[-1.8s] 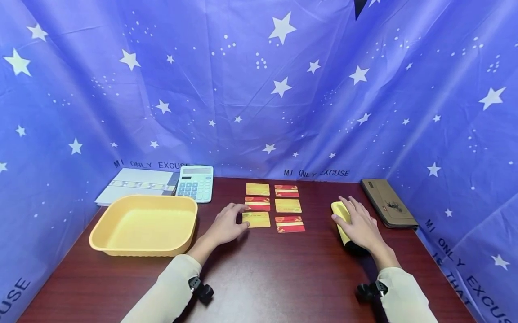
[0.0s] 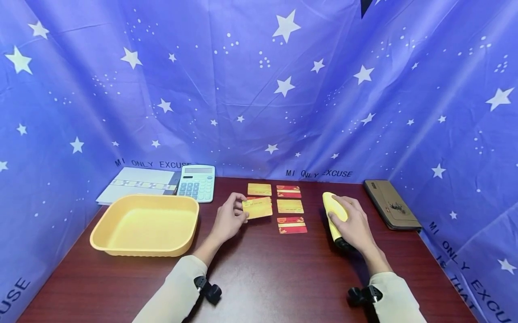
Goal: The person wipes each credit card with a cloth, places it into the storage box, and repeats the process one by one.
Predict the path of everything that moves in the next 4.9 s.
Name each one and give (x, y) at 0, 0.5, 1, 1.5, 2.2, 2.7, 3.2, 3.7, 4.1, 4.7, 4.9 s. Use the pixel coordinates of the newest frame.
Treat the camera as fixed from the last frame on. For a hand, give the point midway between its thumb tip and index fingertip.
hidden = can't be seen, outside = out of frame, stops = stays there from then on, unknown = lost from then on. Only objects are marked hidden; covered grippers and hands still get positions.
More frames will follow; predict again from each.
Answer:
gold credit card: (257, 208) (262, 198) (262, 199) (263, 201) (258, 205) (262, 205) (266, 202) stops
yellow and black wiping pad: (338, 219) (317, 208) (297, 207) (285, 212) (274, 216) (280, 215) (289, 211) (299, 209) (303, 207) stops
left hand: (250, 209) (255, 198) (254, 198) (258, 199) (262, 200) (263, 200) (260, 198) (255, 194) stops
right hand: (337, 206) (317, 196) (294, 197) (282, 203) (268, 209) (274, 206) (283, 201) (294, 197) (298, 196) stops

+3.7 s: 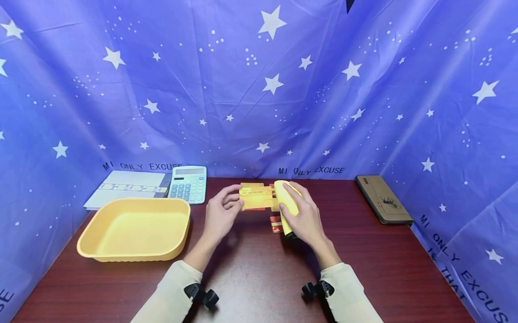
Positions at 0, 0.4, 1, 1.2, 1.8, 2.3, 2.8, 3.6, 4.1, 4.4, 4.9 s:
yellow and black wiping pad: (289, 207) (292, 206) (293, 205) (293, 205) (293, 204) (293, 205) (289, 206) (278, 212) (271, 216) stops
left hand: (246, 194) (247, 197) (247, 197) (247, 197) (247, 197) (243, 195) (243, 194) (249, 198) (253, 199) stops
right hand: (286, 195) (290, 194) (291, 194) (291, 194) (292, 193) (291, 193) (286, 195) (275, 201) (267, 206) (264, 207) (268, 205)

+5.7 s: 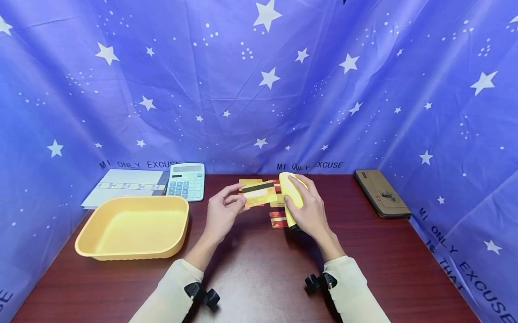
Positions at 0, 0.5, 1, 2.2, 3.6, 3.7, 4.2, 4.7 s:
gold credit card: (260, 194) (229, 187) (181, 193) (165, 219) (171, 225) stops
yellow and black wiping pad: (293, 200) (297, 198) (298, 199) (298, 200) (302, 199) (305, 198) (311, 197) (311, 197)
left hand: (248, 192) (214, 184) (166, 188) (151, 213) (164, 207) (169, 205) (205, 198) (239, 197)
right hand: (290, 188) (296, 186) (297, 187) (296, 188) (300, 187) (302, 187) (311, 184) (310, 184)

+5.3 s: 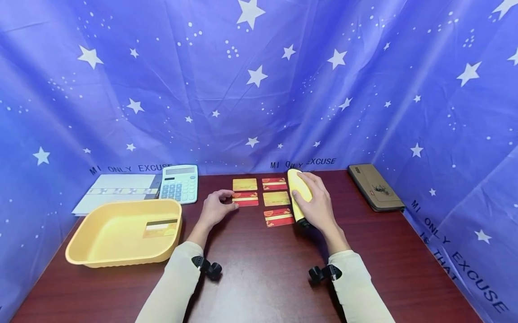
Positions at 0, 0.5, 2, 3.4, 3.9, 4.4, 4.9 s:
yellow and black wiping pad: (301, 195) (300, 195) (296, 197) (276, 203) (274, 204) (270, 207) (262, 211)
left hand: (239, 201) (240, 200) (235, 196) (238, 191) (241, 192) (246, 193) (248, 193)
right hand: (300, 183) (298, 183) (295, 185) (274, 191) (270, 192) (266, 195) (258, 200)

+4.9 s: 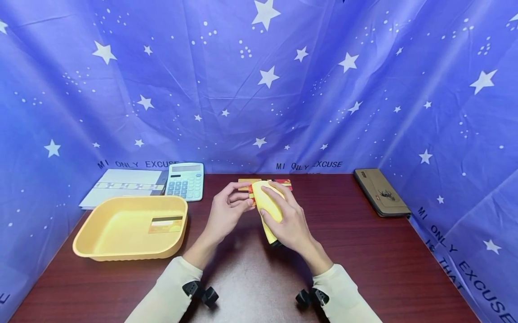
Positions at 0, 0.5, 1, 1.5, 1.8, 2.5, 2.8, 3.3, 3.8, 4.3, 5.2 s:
red credit card: (253, 196) (256, 195) (259, 191) (255, 187) (256, 187) (253, 185) (251, 186) (250, 192) stops
yellow and black wiping pad: (270, 212) (277, 206) (287, 200) (294, 198) (294, 198) (292, 199) (292, 198) (292, 199) (290, 199) (288, 202) (279, 206)
left hand: (256, 193) (254, 194) (248, 189) (244, 189) (243, 190) (241, 186) (239, 186) (240, 189) (241, 186) (242, 188) (244, 189)
right hand: (265, 201) (274, 194) (285, 189) (293, 186) (292, 186) (291, 188) (291, 188) (289, 188) (289, 189) (286, 190) (277, 194)

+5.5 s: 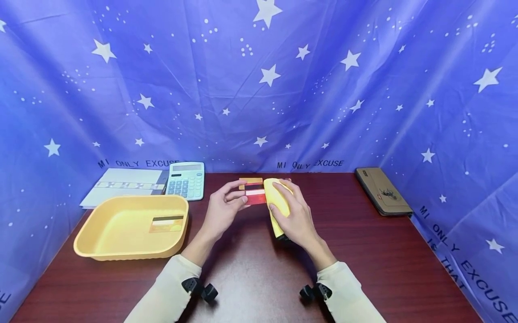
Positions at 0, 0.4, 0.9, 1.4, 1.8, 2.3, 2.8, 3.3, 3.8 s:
red credit card: (256, 194) (254, 195) (253, 197) (252, 197) (257, 194) (259, 193) (242, 184) (192, 186) (167, 197)
yellow and black wiping pad: (278, 207) (275, 210) (269, 213) (269, 212) (279, 205) (286, 202) (291, 200) (291, 200) hidden
left hand: (250, 191) (252, 192) (255, 194) (255, 193) (251, 191) (250, 189) (228, 181) (178, 182) (151, 193)
right hand: (276, 195) (271, 197) (265, 201) (266, 201) (276, 193) (283, 190) (289, 188) (289, 188) unknown

